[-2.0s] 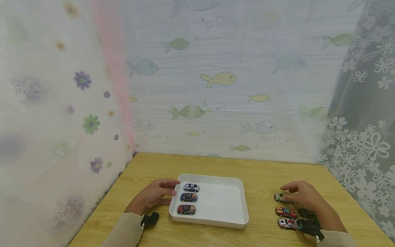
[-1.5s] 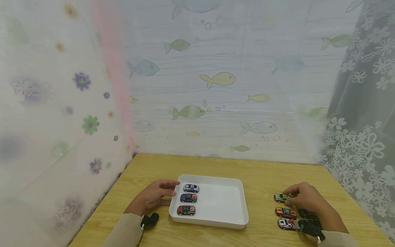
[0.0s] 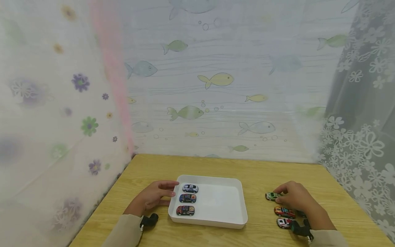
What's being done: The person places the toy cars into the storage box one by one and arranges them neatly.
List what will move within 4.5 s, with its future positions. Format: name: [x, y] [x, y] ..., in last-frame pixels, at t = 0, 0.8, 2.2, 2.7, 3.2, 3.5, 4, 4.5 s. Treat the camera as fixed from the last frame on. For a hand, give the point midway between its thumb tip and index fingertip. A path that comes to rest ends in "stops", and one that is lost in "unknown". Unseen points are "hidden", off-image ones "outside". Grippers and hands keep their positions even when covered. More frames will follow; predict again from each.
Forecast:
green toy car: [274, 197] [263, 188] [231, 178] [219, 179] [211, 183] [210, 185] stops
right hand: [272, 197] [261, 189] [230, 178] [217, 180] [209, 184] stops

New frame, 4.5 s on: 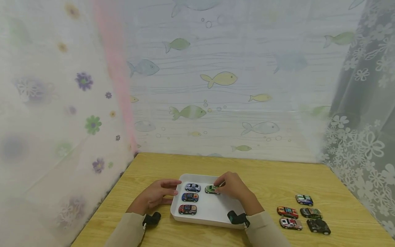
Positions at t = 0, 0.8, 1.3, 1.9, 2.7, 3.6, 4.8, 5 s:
right hand: [213, 189] [213, 188] [220, 185] [242, 186] [273, 191] [283, 203] [285, 210] [285, 210]

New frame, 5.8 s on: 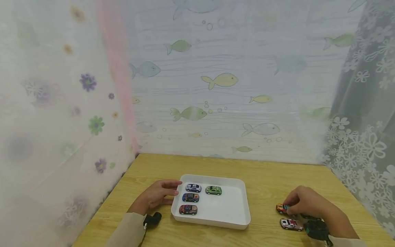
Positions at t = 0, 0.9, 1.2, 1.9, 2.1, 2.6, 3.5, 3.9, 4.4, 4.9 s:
red and orange toy car: [286, 209] [269, 191] [264, 184] [244, 178] [240, 179] [232, 181] [214, 190] [213, 194] [211, 198] [212, 200]
right hand: [284, 209] [267, 191] [261, 184] [243, 177] [237, 179] [228, 180] [214, 189] [210, 193] [209, 196] [209, 198]

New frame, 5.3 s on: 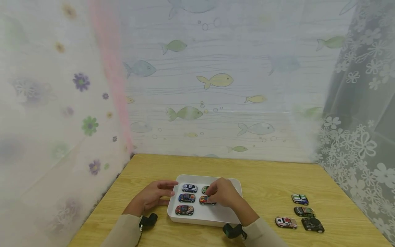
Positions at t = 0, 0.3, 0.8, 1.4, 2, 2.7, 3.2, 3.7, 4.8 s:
white and red toy car: [286, 223] [286, 223] [286, 223] [286, 223] [286, 223] [286, 223] [286, 223] [285, 223] [273, 221]
right hand: [205, 198] [205, 198] [208, 195] [230, 193] [257, 198] [283, 213] [284, 222] [282, 223] [271, 222]

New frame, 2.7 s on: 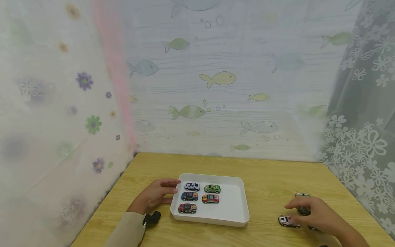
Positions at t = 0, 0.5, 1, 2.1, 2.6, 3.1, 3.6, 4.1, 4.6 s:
white and red toy car: [289, 222] [289, 222] [288, 222] [276, 220] [266, 207] [255, 198] [243, 192] [231, 188] [222, 193]
right hand: [286, 212] [287, 221] [285, 222] [274, 221] [263, 208] [252, 199] [241, 194] [229, 191] [219, 194]

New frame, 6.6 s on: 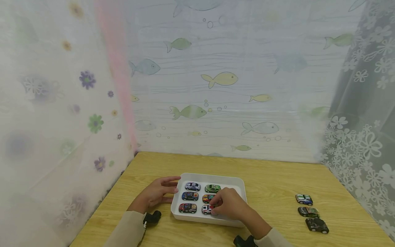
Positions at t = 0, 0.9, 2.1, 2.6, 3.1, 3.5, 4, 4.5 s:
white, green and blue toy car: [304, 199] [304, 199] [304, 199] [304, 199] [304, 199] [302, 199] [296, 198] [284, 196]
right hand: [208, 210] [229, 191] [301, 187] [302, 195] [300, 198] [298, 197] [292, 196] [280, 194]

